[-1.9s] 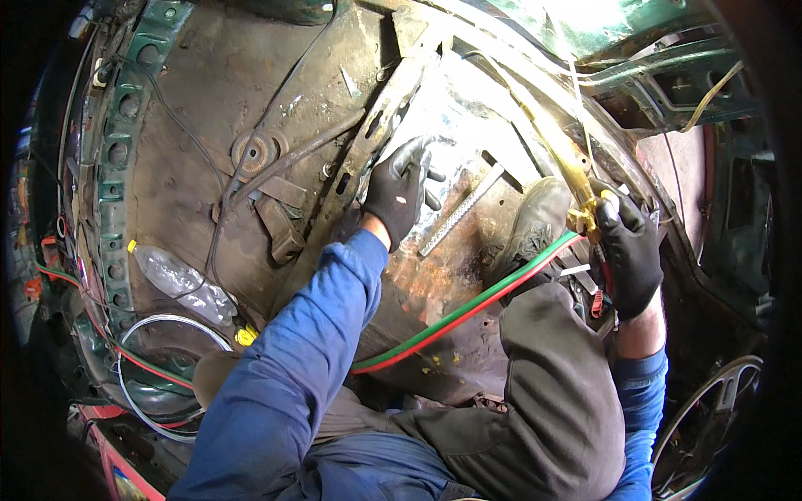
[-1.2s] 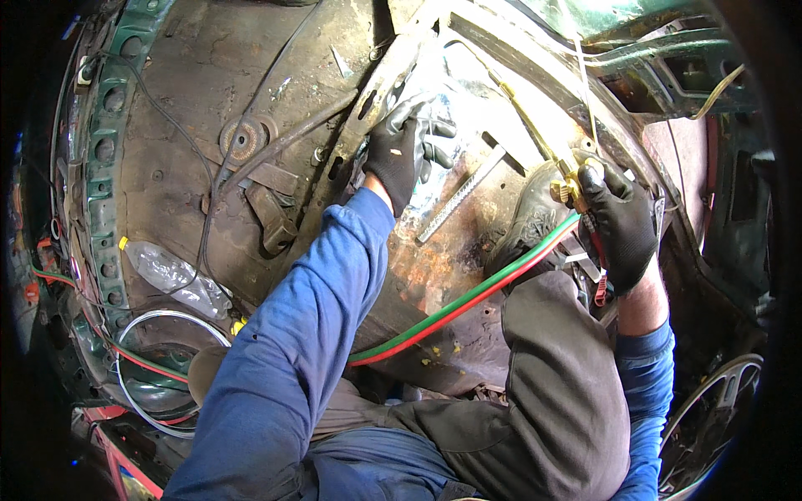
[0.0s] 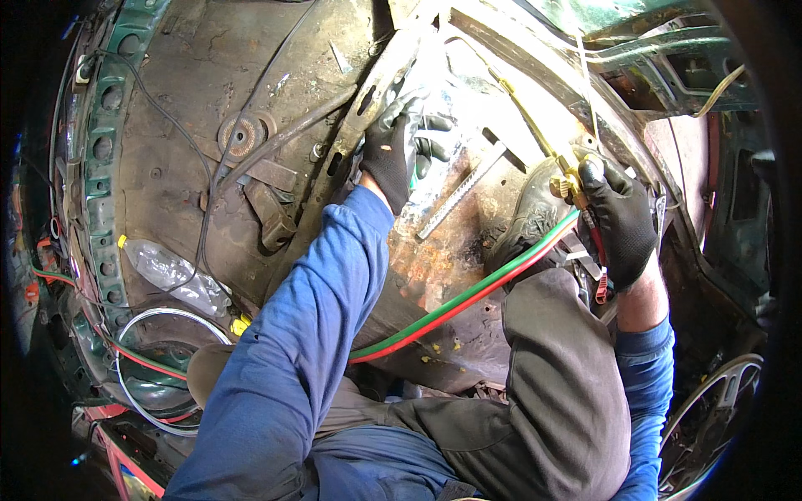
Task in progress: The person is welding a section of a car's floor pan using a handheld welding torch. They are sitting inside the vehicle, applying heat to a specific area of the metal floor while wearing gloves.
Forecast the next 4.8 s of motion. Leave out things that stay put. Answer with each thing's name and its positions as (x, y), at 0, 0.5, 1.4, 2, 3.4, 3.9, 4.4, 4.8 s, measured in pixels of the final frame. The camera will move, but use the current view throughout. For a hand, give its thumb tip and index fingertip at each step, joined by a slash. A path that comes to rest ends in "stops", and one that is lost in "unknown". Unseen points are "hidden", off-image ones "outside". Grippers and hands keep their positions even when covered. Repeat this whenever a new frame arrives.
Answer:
right hand: (585, 163)/(567, 178) (581, 164)/(571, 181) (582, 162)/(572, 188) (583, 161)/(570, 183) (595, 175)/(579, 190) (576, 172)/(567, 194) (576, 170)/(564, 193) (577, 171)/(562, 190)

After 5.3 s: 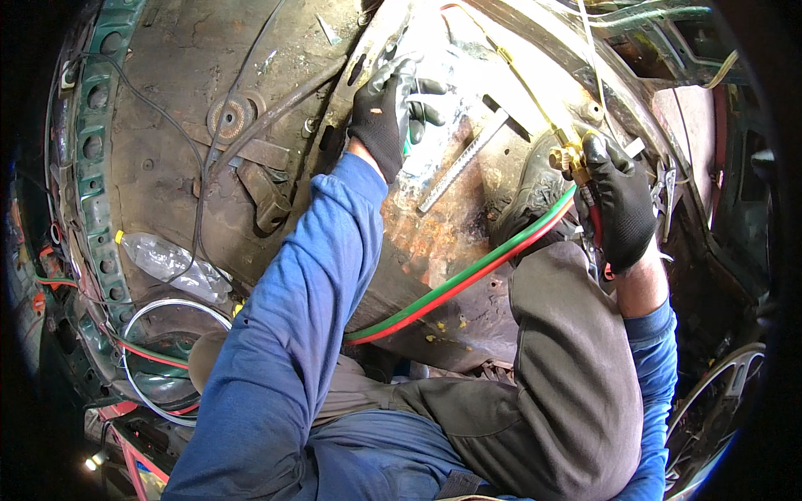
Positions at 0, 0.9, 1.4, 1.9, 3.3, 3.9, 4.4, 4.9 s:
brass welding torch with red and green hoses: (550, 108) (549, 108) (550, 108) (552, 108) (551, 109) (553, 109) (549, 108) (594, 123)
thin bent filler wire: (412, 60) (411, 60) (412, 60) (413, 59) (412, 60) (412, 60) (409, 59) (365, 36)
green lighter: (406, 145) (405, 145) (407, 145) (407, 145) (407, 144) (407, 144) (402, 144) (352, 163)
left hand: (405, 65)/(422, 70) (406, 65)/(422, 73) (406, 64)/(422, 66) (408, 65)/(422, 68) (407, 65)/(422, 68) (406, 61)/(426, 70) (402, 63)/(423, 70) (351, 81)/(378, 67)
right hand: (589, 134)/(572, 159) (588, 134)/(573, 162) (588, 136)/(574, 163) (588, 136)/(574, 167) (590, 133)/(574, 157) (590, 136)/(572, 151) (586, 134)/(572, 163) (605, 186)/(591, 192)

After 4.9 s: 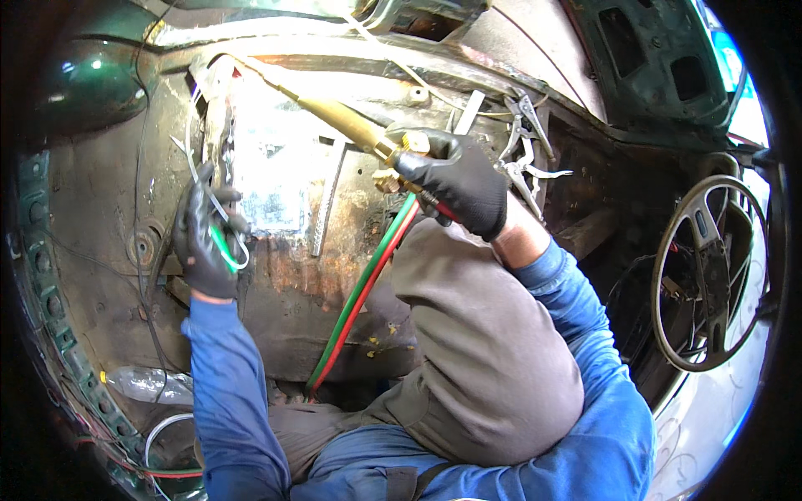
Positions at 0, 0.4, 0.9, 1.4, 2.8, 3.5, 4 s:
brass welding torch with red and green hoses: (351, 125) (340, 135) (499, 137) (485, 133) stops
thin bent filler wire: (190, 153) (155, 251) (174, 254) (182, 253) stops
metal-handled hammer: (330, 190) (330, 190) (330, 190) (330, 190) (314, 140) (266, 107) (261, 110)
left hand: (195, 190)/(213, 167) (174, 278)/(168, 265) (189, 286)/(175, 276) (212, 289)/(190, 271) (245, 267)/(222, 243) (241, 270)/(215, 247) (241, 274)/(218, 248)
right hand: (394, 164)/(400, 172) (393, 203)/(392, 155) (552, 156)/(534, 150) (521, 145)/(519, 135) (298, 142)/(312, 138) (268, 127)/(279, 102) (265, 132)/(273, 115)

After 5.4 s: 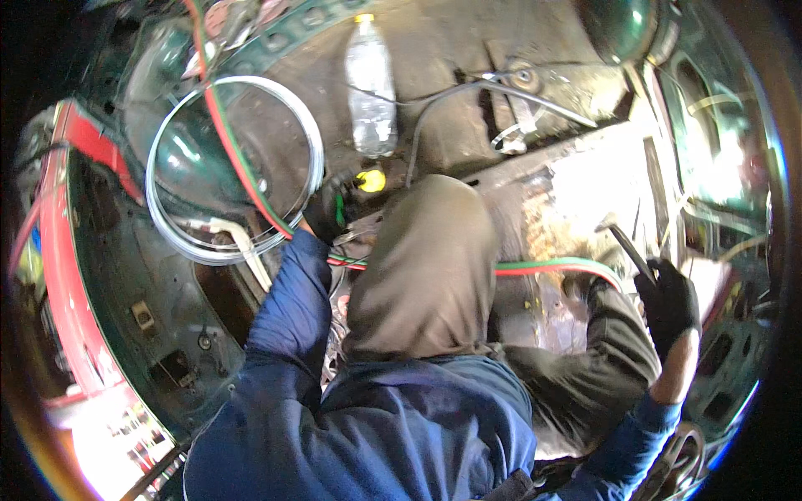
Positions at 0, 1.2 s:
metal-handled hammer: (633, 253) (653, 262)
green lighter: (341, 208) (356, 175)
right hand: (640, 280)/(642, 268) (656, 283)/(658, 276)

